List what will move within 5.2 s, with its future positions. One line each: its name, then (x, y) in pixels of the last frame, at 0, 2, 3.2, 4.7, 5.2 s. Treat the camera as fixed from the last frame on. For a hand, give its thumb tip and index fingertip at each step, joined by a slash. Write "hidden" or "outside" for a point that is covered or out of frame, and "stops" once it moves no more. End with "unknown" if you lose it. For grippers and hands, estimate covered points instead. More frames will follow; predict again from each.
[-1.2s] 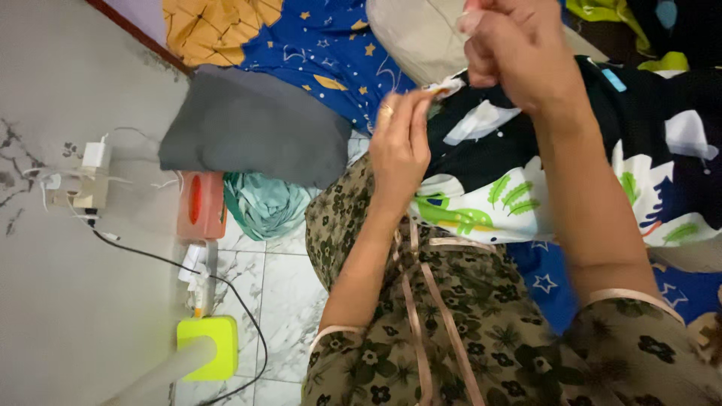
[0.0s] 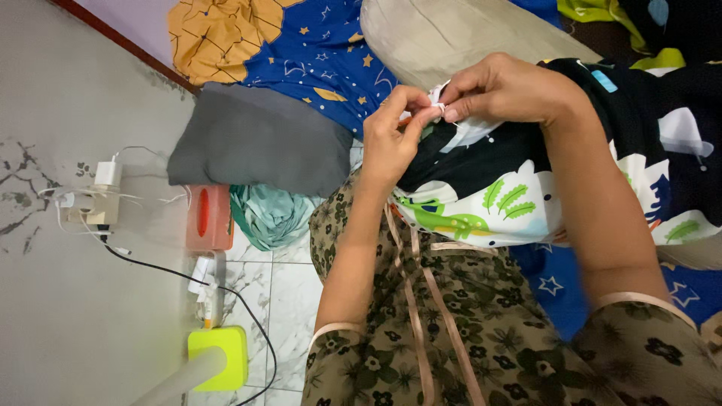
black and white dinosaur-print bolster cover: (541, 158) (541, 148) (549, 149) (538, 133) (537, 133)
left hand: (435, 108)/(426, 101) (413, 134)/(418, 124) (403, 127)/(413, 124) (380, 126)/(379, 128) (384, 127)/(383, 128)

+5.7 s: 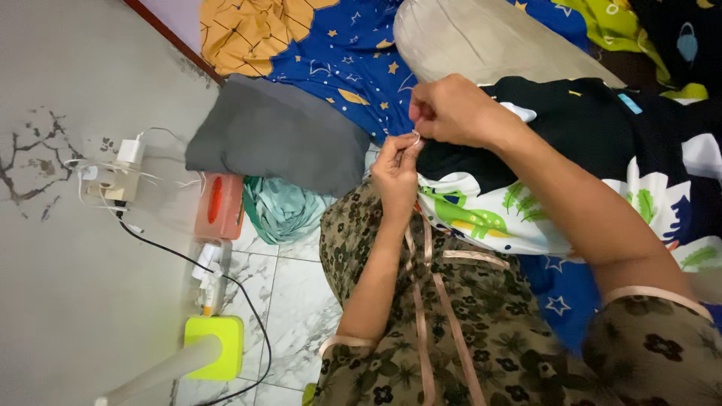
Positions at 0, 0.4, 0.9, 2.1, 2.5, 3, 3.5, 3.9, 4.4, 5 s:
black and white dinosaur-print bolster cover: (570, 158) (575, 159) (574, 159) (580, 165) (582, 164) (580, 165) (575, 162) (571, 163) (579, 173) (612, 179)
left hand: (418, 144)/(417, 143) (419, 142)/(417, 141) (412, 136)/(417, 133) (414, 142)/(420, 129) (420, 138)/(418, 130) (402, 143)/(407, 142) (383, 138)/(394, 139) (384, 132)/(393, 139) (445, 131)/(443, 116) (549, 136)/(532, 120)
right hand: (420, 128)/(419, 116) (418, 133)/(412, 122) (421, 138)/(419, 121) (429, 132)/(425, 118) (429, 132)/(427, 122) (428, 144)/(425, 136) (429, 141)/(427, 135) (422, 146)/(425, 139) (515, 109)/(524, 94) (653, 121)/(676, 112)

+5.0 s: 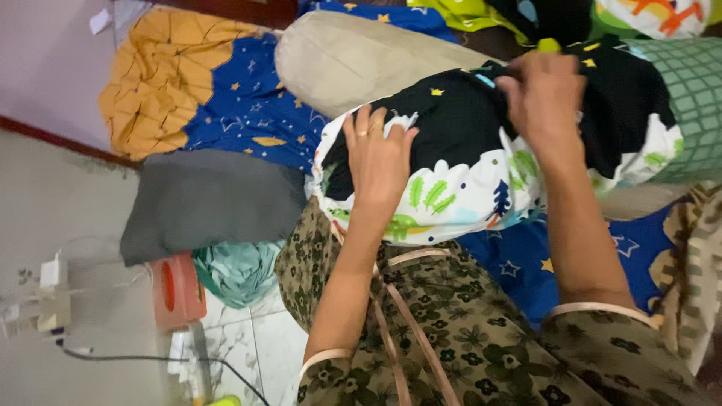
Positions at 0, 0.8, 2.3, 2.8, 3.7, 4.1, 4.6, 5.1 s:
black and white dinosaur-print bolster cover: (485, 152) (473, 153) (460, 152) (464, 157) (473, 115) (429, 155) (447, 159) (436, 158)
green checked bolster pillow: (690, 107) (688, 99) (684, 120) (680, 127) (657, 110) (645, 102) (662, 106) (660, 97)
left hand: (418, 135)/(399, 126) (402, 120)/(374, 138) (392, 168)/(371, 185) (387, 189)/(382, 189) (286, 146)/(285, 139) (352, 152)/(342, 153) (391, 145)/(374, 128) (406, 162)/(374, 135)
right hand: (498, 92)/(512, 79) (558, 68)/(571, 69) (507, 80)/(532, 55) (551, 52)/(564, 47) (695, 42)/(682, 42) (564, 138)/(565, 150) (497, 139)/(519, 136) (553, 119)/(567, 115)

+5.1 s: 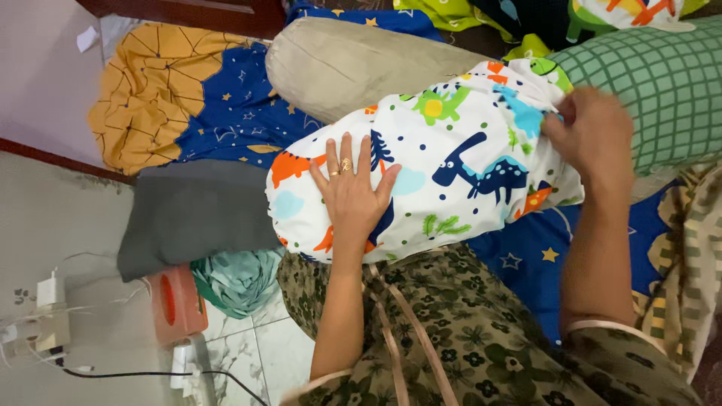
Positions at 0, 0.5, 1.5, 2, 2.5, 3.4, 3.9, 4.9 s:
black and white dinosaur-print bolster cover: (429, 161) (431, 163) (416, 172) (422, 162) (396, 144) (407, 144) (410, 163) (399, 206)
green checked bolster pillow: (654, 96) (633, 97) (642, 111) (666, 104) (644, 102) (653, 91) (647, 98) (635, 149)
left hand: (398, 167)/(365, 140) (393, 170)/(368, 142) (344, 129)/(334, 112) (329, 99)/(314, 121) (338, 117)/(324, 127) (399, 114)/(360, 105) (418, 159)/(364, 123) (349, 164)/(317, 158)
right hand: (547, 118)/(561, 114) (515, 103)/(527, 105) (511, 72)/(535, 72) outside/(619, 36) (559, 78)/(559, 109) (530, 104)/(543, 111) (467, 94)/(494, 86) (522, 84)/(539, 91)

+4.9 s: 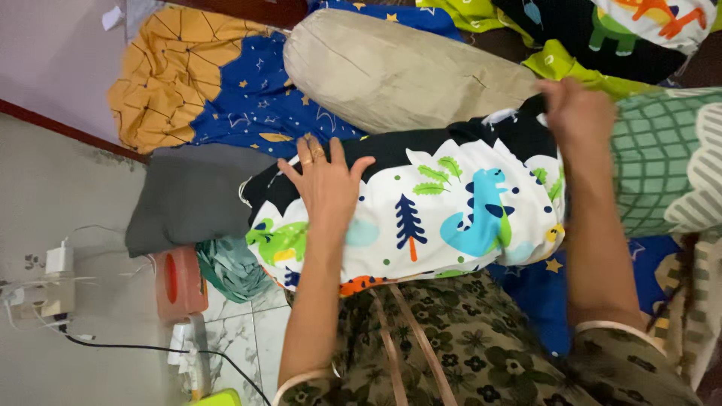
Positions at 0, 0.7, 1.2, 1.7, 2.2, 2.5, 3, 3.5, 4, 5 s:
black and white dinosaur-print bolster cover: (412, 203) (405, 150) (406, 152) (417, 155) (412, 160) (406, 157) (415, 163) (412, 159) (408, 162) (440, 98)
green checked bolster pillow: (660, 160) (672, 101) (658, 109) (675, 112) (658, 105) (656, 97) (653, 102) (662, 104) (661, 111) (704, 36)
left hand: (366, 157)/(335, 148) (364, 142)/(341, 141) (369, 137)/(347, 148) (422, 101)/(386, 86) (413, 124)/(375, 123) (406, 129)/(372, 130) (407, 139)/(374, 137) (404, 138)/(374, 138) (399, 129)/(370, 133) (399, 101)/(378, 114)
right hand: (545, 89)/(562, 97) (595, 46)/(596, 51) (480, 140)/(499, 140) (502, 181)/(514, 179) (472, 116)/(495, 92) (518, 84)/(528, 75) (479, 83)/(492, 68) (541, 57)/(550, 51) (514, 138)/(526, 134) unknown

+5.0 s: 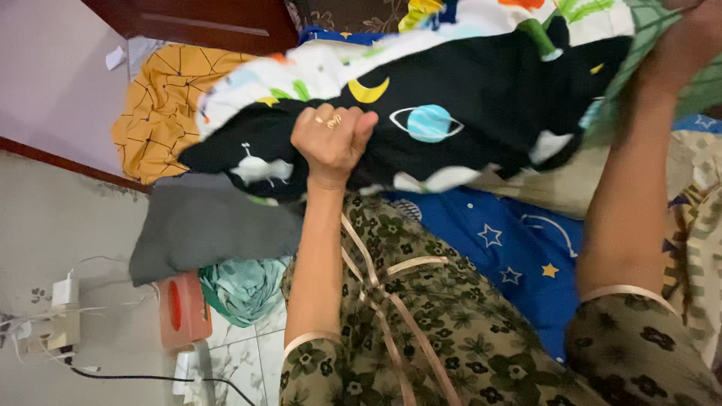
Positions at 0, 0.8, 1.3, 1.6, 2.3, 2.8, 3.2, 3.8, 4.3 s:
black and white dinosaur-print bolster cover: (412, 107) (374, 154) (377, 174) (379, 176) (381, 178) (380, 178) (384, 175) (401, 167) (400, 155)
green checked bolster pillow: (643, 39) (604, 111) (622, 160) (624, 163) (627, 166) (647, 164) (641, 161) (666, 153) (656, 146)
left hand: (372, 112)/(354, 126) (374, 158)/(350, 156) (401, 112)/(380, 104) (392, 128)/(373, 120) (387, 131)/(369, 123) (384, 121)/(370, 123) (380, 120)/(367, 123) (378, 118)/(366, 121) (419, 219)/(406, 155)

